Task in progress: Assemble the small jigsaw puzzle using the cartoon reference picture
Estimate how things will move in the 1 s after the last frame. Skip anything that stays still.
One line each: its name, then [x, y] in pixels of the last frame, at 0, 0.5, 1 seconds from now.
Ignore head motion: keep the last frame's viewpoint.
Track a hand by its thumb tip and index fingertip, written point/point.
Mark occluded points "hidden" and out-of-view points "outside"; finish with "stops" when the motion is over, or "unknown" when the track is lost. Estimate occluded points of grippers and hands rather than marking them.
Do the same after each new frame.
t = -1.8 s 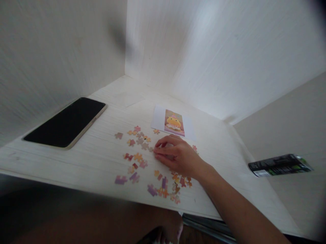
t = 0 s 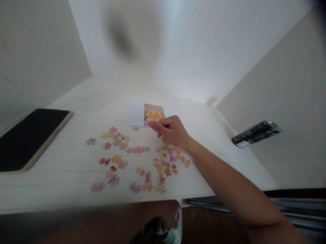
small pink and yellow jigsaw piece: [151, 123] [154, 116] [158, 114]
right hand: [149, 124]/[160, 138] [154, 119]/[155, 115] [158, 115]/[159, 112]

